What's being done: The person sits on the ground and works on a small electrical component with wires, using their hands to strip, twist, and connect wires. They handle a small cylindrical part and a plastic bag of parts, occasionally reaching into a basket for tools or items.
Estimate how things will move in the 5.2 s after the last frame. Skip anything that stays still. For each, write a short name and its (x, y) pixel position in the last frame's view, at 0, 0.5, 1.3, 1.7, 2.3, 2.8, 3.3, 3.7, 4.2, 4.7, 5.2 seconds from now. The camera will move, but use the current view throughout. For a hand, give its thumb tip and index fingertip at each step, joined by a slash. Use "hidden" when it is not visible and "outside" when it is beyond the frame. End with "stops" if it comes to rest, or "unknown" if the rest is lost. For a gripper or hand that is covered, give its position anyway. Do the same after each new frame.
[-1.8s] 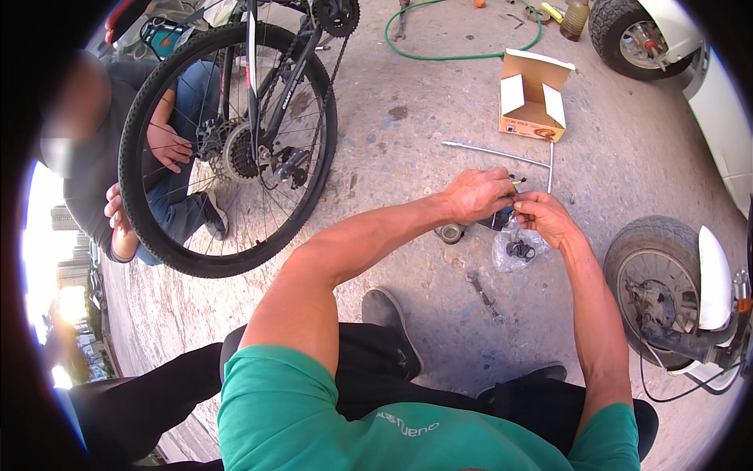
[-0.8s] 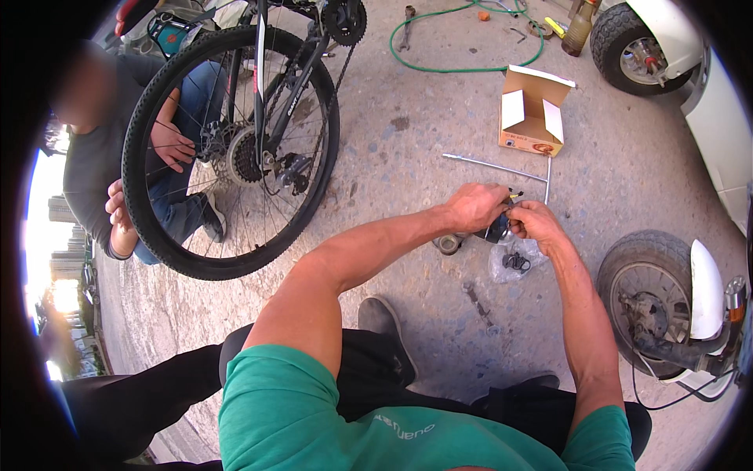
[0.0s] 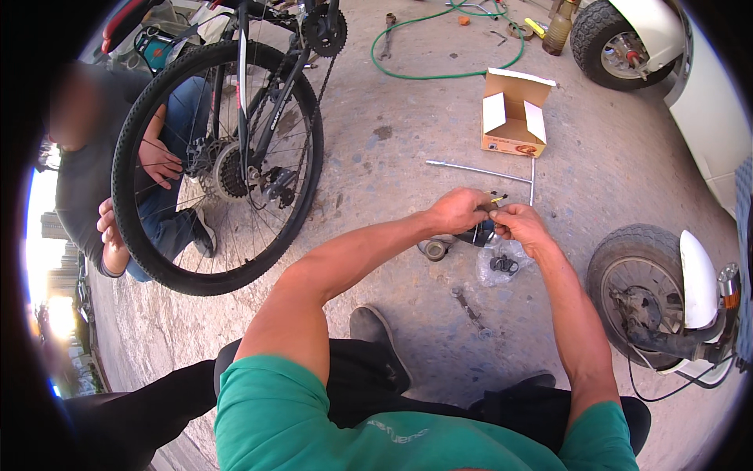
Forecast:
black electric horn with yellow and red wires: (479, 231) (481, 230) (484, 230) (486, 225) (483, 228) (479, 226) (486, 194) (482, 201) (474, 199) stops
left hand: (486, 216)/(489, 208) (486, 215)/(489, 209) (489, 220)/(490, 209) (488, 220)/(489, 215) (486, 220)/(487, 215) (476, 217)/(479, 211) (479, 199)/(484, 196) (474, 204)/(479, 195) (479, 241)/(476, 237) (471, 225)/(468, 221) (472, 225)/(469, 218)
right hand: (491, 211)/(492, 218) (491, 211)/(493, 217) (498, 215)/(503, 214) (499, 227)/(503, 229) (493, 226)/(495, 229) (489, 221)/(494, 226) (484, 209)/(487, 214) (480, 218)/(482, 224) (481, 215)/(480, 220) (482, 214)/(483, 218) (485, 206)/(485, 209)

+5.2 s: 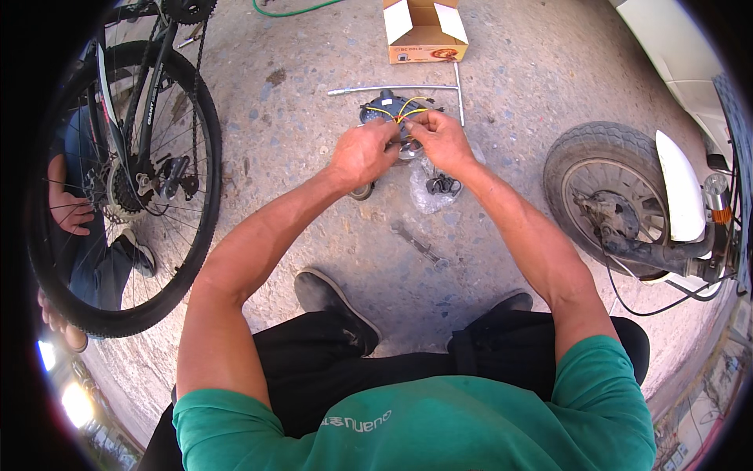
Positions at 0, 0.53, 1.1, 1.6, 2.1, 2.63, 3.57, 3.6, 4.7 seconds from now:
roll of black electrical tape: (361, 190) (361, 190) (361, 190) (361, 190) (361, 190) (361, 190) (381, 165) stops
left hand: (396, 150)/(390, 143) (391, 145)/(384, 141) (401, 168)/(402, 151) (394, 127)/(392, 118) (383, 117)/(378, 119) (342, 209)/(339, 193) (383, 184)/(377, 172) stops
right hand: (406, 125)/(407, 128) (402, 137)/(405, 136) (400, 134)/(403, 134) (402, 141)/(407, 142) (401, 138)/(406, 140) (404, 137)/(405, 140) (399, 152)/(401, 144) stops

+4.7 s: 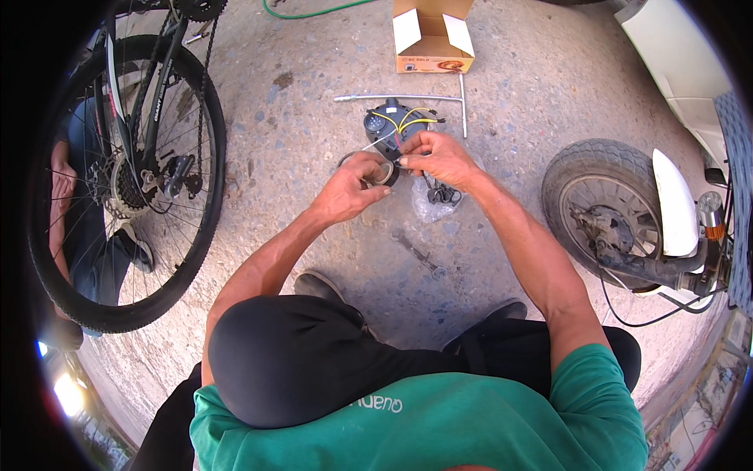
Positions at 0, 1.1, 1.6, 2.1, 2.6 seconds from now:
roll of black electrical tape: (384, 173) (381, 192) (374, 184) (388, 175) (393, 170)
left hand: (386, 194)/(379, 181) (389, 181)/(393, 177) (386, 165)/(389, 167) (401, 158)/(401, 161) (403, 156)/(405, 158)

